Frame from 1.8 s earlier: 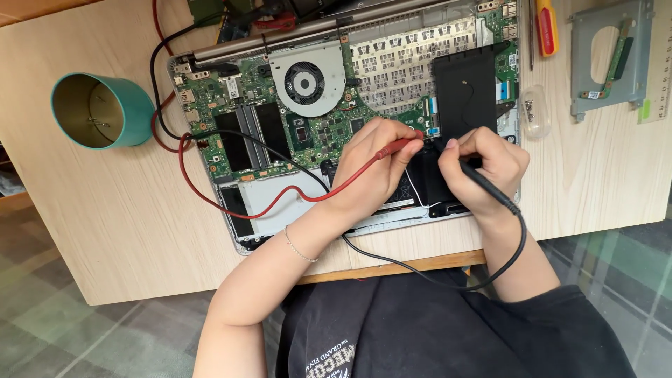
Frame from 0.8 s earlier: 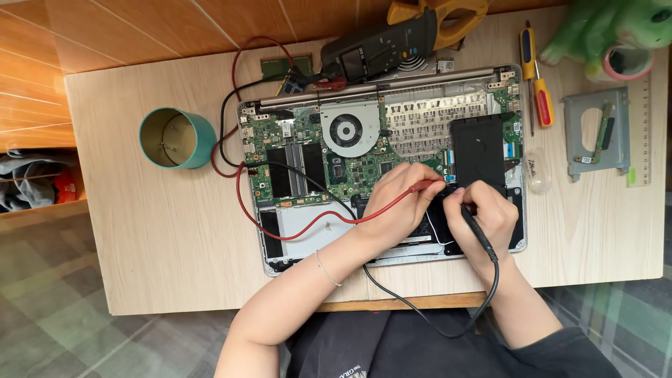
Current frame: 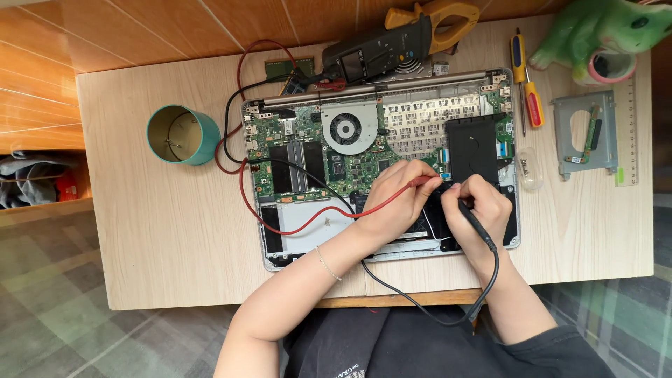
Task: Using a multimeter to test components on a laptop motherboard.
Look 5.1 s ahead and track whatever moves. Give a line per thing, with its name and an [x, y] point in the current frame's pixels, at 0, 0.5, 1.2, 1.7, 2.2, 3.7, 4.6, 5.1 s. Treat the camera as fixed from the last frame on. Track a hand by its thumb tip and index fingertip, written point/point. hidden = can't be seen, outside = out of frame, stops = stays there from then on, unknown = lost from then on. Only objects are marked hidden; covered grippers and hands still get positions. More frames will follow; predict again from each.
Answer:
red multimeter probe: [422, 181] [422, 178] [402, 162] [404, 165] [403, 167] [409, 166] [410, 169] [398, 173]
black multimeter probe: [474, 220] [472, 225] [522, 208] [507, 199] [501, 202] [484, 199] [487, 197] [507, 215]
left hand: [441, 182]/[429, 177] [442, 181]/[429, 176] [423, 161]/[416, 163] [427, 164]/[417, 165] [428, 165]/[415, 164] [431, 166]/[417, 164] [433, 169]/[420, 167] [423, 174]/[412, 173]
right hand: [454, 183]/[464, 199] [454, 186]/[465, 203] [498, 174]/[503, 174] [464, 173]/[475, 175] [457, 167]/[472, 183] [451, 164]/[463, 181] [454, 166]/[467, 181] [464, 178]/[479, 199]

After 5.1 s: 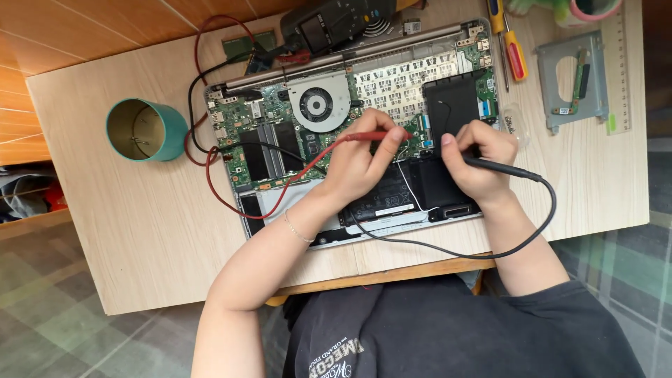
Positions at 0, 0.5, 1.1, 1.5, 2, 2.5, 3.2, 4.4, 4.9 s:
red multimeter probe: [376, 135] [383, 149] [383, 147] [384, 145] [382, 137] [383, 137] [387, 133] [359, 137] [347, 136]
black multimeter probe: [491, 166] [476, 167] [472, 166] [469, 164] [466, 161] [466, 160] [455, 152] [482, 158] [458, 197]
left hand: [401, 132]/[391, 134] [406, 141]/[391, 149] [406, 140]/[391, 147] [407, 139]/[390, 145] [404, 134]/[388, 142] [406, 134]/[389, 142] [409, 131]/[394, 138] [380, 128]/[373, 131] [367, 124]/[361, 134]
right hand: [445, 134]/[463, 154] [430, 141]/[448, 157] [423, 142]/[443, 157] [421, 142]/[441, 156] [421, 140]/[440, 155] [420, 143]/[437, 154] [416, 135]/[431, 144] [439, 130]/[455, 135] [410, 216]/[428, 212]

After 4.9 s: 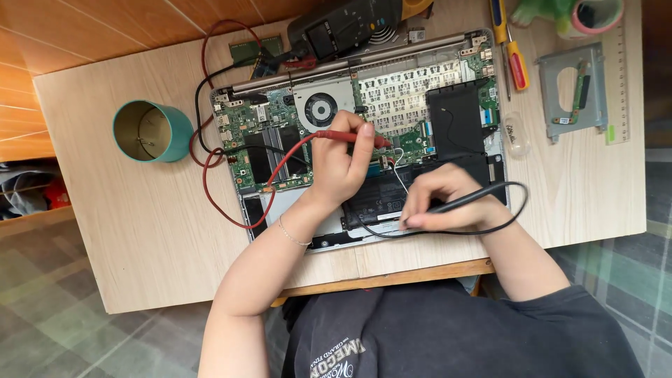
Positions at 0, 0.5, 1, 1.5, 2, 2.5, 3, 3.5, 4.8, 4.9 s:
red multimeter probe: [351, 138] [361, 140] [367, 139] [371, 143] [372, 144] [373, 144] [364, 137] [375, 150] [358, 134] [360, 133]
black multimeter probe: [460, 201] [468, 168] [464, 165] [459, 167] [455, 167] [456, 167] [468, 162] [458, 169] [458, 161] [459, 160]
left hand: [371, 126]/[365, 136] [387, 129]/[373, 139] [390, 130]/[375, 140] [396, 133]/[376, 141] [397, 134]/[376, 142] [398, 135]/[377, 143] [388, 129]/[374, 140] [398, 138]/[378, 144] [382, 122]/[371, 135] [384, 122]/[370, 134]
right hand: [413, 219]/[430, 214] [422, 145]/[439, 151] [416, 146]/[432, 153] [413, 145]/[430, 155] [412, 145]/[430, 156] [412, 145]/[430, 156] [420, 143]/[436, 154] [413, 144]/[428, 157] [415, 140]/[431, 148] [414, 139]/[431, 147]

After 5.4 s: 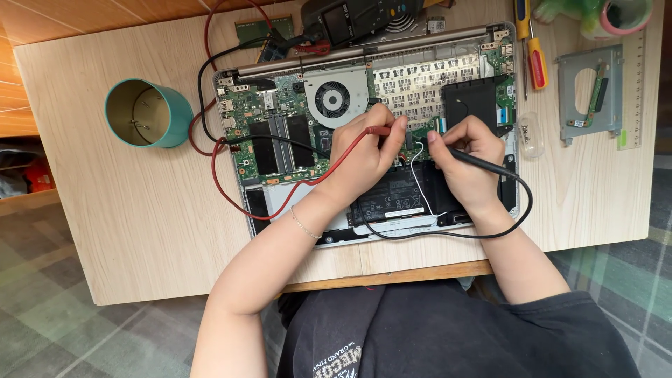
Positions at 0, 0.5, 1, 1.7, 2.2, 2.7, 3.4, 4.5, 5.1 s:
red multimeter probe: [380, 131] [384, 134] [385, 132] [351, 112] [366, 124] [371, 128] stops
black multimeter probe: [476, 162] [469, 165] [468, 166] [484, 132] [480, 129] [472, 133] [458, 142] [463, 133] [458, 133]
left hand: [406, 120]/[389, 132] [409, 122]/[388, 134] [411, 122]/[390, 132] [381, 113]/[370, 115] [391, 117]/[369, 120] [398, 120]/[374, 122] [397, 116]/[372, 118] [398, 119]/[372, 122] [399, 121]/[375, 123]
right hand: [429, 136]/[446, 146] [423, 137]/[439, 149] [423, 137]/[441, 148] [434, 110]/[453, 108] [429, 107]/[448, 129] [422, 111]/[439, 129] stops

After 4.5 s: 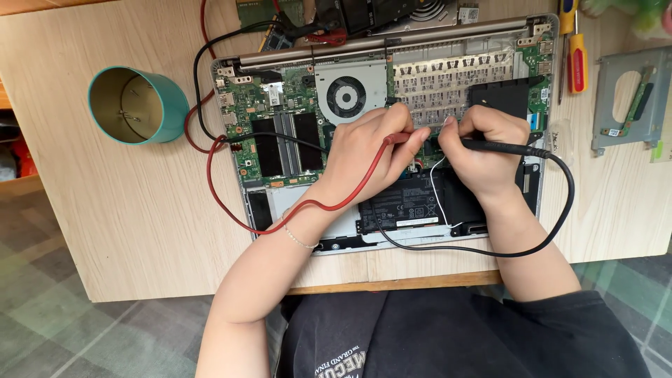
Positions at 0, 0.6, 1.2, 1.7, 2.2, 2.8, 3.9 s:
red multimeter probe: [400, 139] [403, 139] [403, 138] [405, 133] [393, 128] [351, 123] [69, 299]
black multimeter probe: [496, 147] [490, 147] [494, 146] [490, 148] [607, 184] [581, 256] [506, 323]
left hand: [429, 133]/[399, 135] [430, 136]/[403, 136] [432, 137]/[403, 136] [433, 135]/[406, 132] [426, 132]/[403, 132] [389, 110]/[376, 109] [93, 248]/[111, 265]
right hand: [448, 117]/[465, 140] [445, 120]/[463, 142] [446, 119]/[463, 140] [441, 121]/[459, 140] [548, 132]/[557, 151] [552, 218]/[554, 214] [456, 295]/[462, 286]

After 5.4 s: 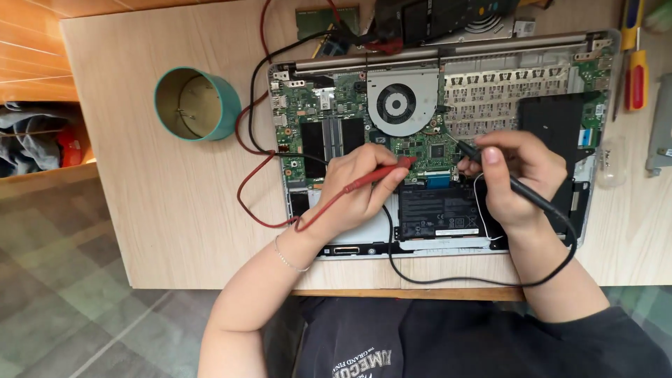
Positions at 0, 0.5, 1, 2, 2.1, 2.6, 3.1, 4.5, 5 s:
red multimeter probe: [379, 174] [376, 180] [376, 182] [331, 191] [327, 193] [346, 197] [332, 195] [346, 198] [342, 196]
black multimeter probe: [510, 182] [502, 181] [496, 188] [478, 201] [478, 202] [472, 203] [465, 205] [444, 211] [445, 207]
left hand: [405, 171]/[387, 162] [406, 173]/[386, 166] [405, 175]/[385, 167] [362, 164]/[337, 181] [359, 164]/[333, 181] [376, 170]/[346, 185] [363, 170]/[336, 186] [369, 176]/[350, 186] [368, 174]/[347, 186]
right hand: [487, 146]/[483, 148] [464, 153]/[470, 148] [456, 157]/[475, 171] [433, 178]/[450, 183] [434, 178]/[451, 183] [427, 180]/[445, 183] [421, 185]/[439, 188] [400, 197]/[416, 196] [398, 192]/[412, 196]

